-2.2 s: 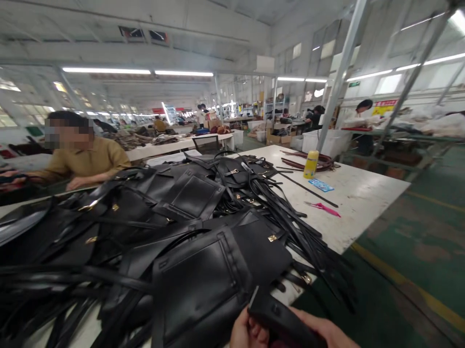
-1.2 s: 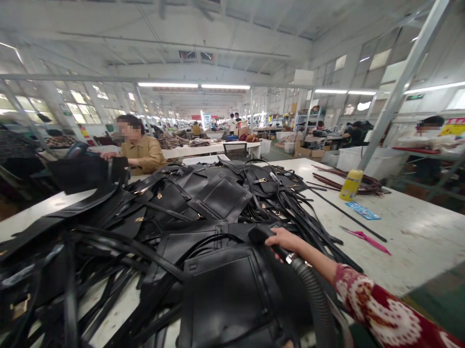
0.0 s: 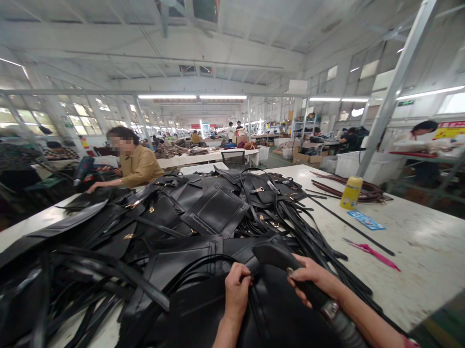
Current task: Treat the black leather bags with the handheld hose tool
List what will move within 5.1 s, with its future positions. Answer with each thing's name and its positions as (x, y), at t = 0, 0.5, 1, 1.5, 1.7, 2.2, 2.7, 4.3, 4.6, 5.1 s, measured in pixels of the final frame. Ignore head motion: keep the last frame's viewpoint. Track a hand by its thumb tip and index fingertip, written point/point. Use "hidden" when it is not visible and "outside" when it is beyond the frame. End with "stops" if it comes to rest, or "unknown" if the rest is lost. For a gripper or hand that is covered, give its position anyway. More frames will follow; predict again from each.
black handheld hose tool: (292, 269) (292, 278) (280, 286) (268, 288) (245, 317) outside outside outside outside outside
black leather bag with gold zipper: (236, 309) (238, 314) (232, 323) (235, 340) (241, 347) (242, 347) outside outside outside outside
left hand: (248, 278)/(250, 280) (249, 276)/(251, 278) (251, 274)/(253, 274) (216, 298)/(210, 276) (168, 341)/(166, 329) (172, 345)/(177, 341) (172, 347)/outside outside outside outside
right hand: (294, 279)/(287, 269) (296, 297)/(281, 275) (281, 307)/(274, 270) (265, 306)/(264, 268) outside/(243, 298) outside/(189, 331) outside outside outside outside/(191, 340)

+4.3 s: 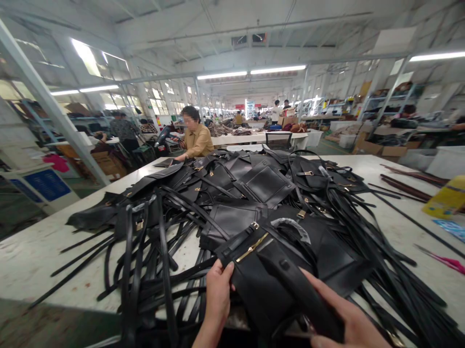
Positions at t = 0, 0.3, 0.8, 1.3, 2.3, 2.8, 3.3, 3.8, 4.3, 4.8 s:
black handheld hose tool: (309, 298) (264, 282) (261, 264) (285, 256) (249, 285) (257, 307) (306, 282) (290, 264) (282, 260) (293, 238)
black leather bag with gold zipper: (267, 276) (264, 271) (264, 276) (243, 252) (251, 258) (243, 258) (236, 259) (230, 259) (225, 267) (227, 271)
left hand: (236, 263)/(235, 258) (233, 271)/(229, 259) (230, 270)/(230, 263) (211, 252)/(208, 243) (227, 304)/(222, 283) unknown
right hand: (310, 345)/(286, 273) (270, 314)/(252, 264) (264, 288)/(251, 249) (286, 281)/(280, 242) (258, 321)/(244, 271) outside/(258, 290) (321, 313)/(300, 267) (302, 291)/(282, 258) (291, 281)/(274, 255) (294, 256)/(286, 227)

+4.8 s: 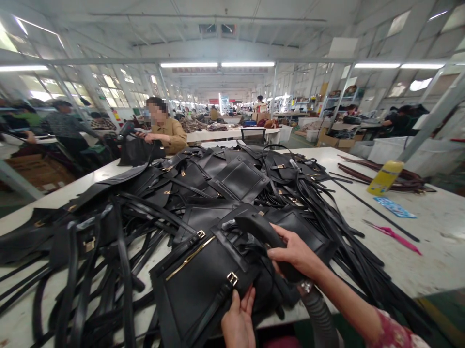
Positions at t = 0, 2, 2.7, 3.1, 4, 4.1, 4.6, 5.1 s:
black handheld hose tool: (267, 237) (231, 262) (173, 321) (256, 271) (256, 242) (256, 242) (297, 245) (335, 261)
black leather bag with gold zipper: (203, 282) hidden hidden (214, 327) (240, 292) (241, 292) (266, 271) hidden
right hand: (269, 257)/(261, 226) (230, 271)/(225, 247) outside/(162, 316) (258, 287)/(252, 253) (255, 252)/(249, 230) (257, 256)/(250, 232) (298, 260)/(293, 233) (341, 283)/(339, 257)

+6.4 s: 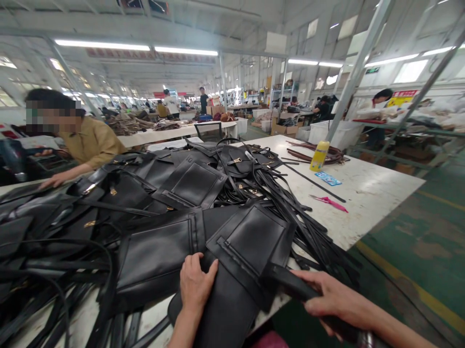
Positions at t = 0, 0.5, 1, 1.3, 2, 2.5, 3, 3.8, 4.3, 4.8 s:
black handheld hose tool: (298, 287) (240, 248) (240, 260) (247, 241) outside (285, 307) (286, 295) (267, 303) (280, 320) (314, 293)
black leather bag with gold clasp: (240, 263) (243, 272) (247, 277) (231, 277) (225, 272) (225, 269) (225, 273) (221, 266) (224, 265) (224, 276)
left hand: (214, 261)/(203, 256) (216, 267)/(209, 262) (214, 270)/(203, 264) (196, 261)/(195, 255) (236, 319)/(247, 312) (233, 321)/(233, 292) (238, 308)/(244, 307) (233, 299)/(239, 293) (234, 295)/(241, 287) (259, 309)/(264, 277)
right hand: (308, 309)/(285, 271) (243, 258)/(230, 244) (243, 272)/(228, 258) (248, 258)/(237, 232) outside/(291, 338) (303, 342)/(276, 291) (292, 320)/(274, 272) (285, 343)/(263, 291) outside/(273, 300) (322, 315)/(308, 275)

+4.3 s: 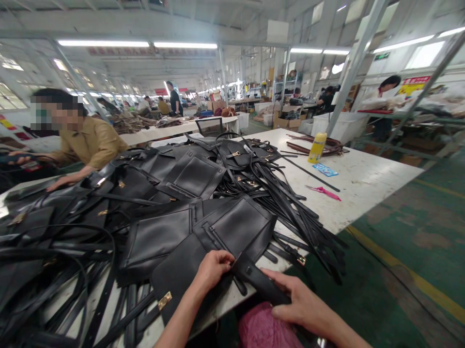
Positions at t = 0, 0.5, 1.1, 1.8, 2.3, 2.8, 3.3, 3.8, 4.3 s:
black handheld hose tool: (263, 285) (296, 267) (304, 230) (298, 231) (310, 218) (283, 239) (288, 234) (298, 232) (338, 242)
black leather bag with gold clasp: (218, 244) (216, 252) (219, 255) (220, 252) (219, 249) (219, 246) (217, 247) (224, 237) (224, 261)
left hand: (228, 271)/(235, 265) (248, 279)/(254, 255) (280, 252)/(275, 237) (276, 251)/(282, 250) (272, 235)/(275, 233) (267, 236)/(268, 228) (261, 234)/(257, 221) (232, 216)/(235, 203) (295, 294)/(299, 283)
right hand: (279, 314)/(258, 270) (300, 283)/(293, 253) (303, 240)/(294, 220) (296, 234)/(286, 231) (308, 221)/(302, 206) (292, 257)/(281, 229) (296, 255)/(288, 224) (306, 257)/(295, 222) (345, 257)/(341, 234)

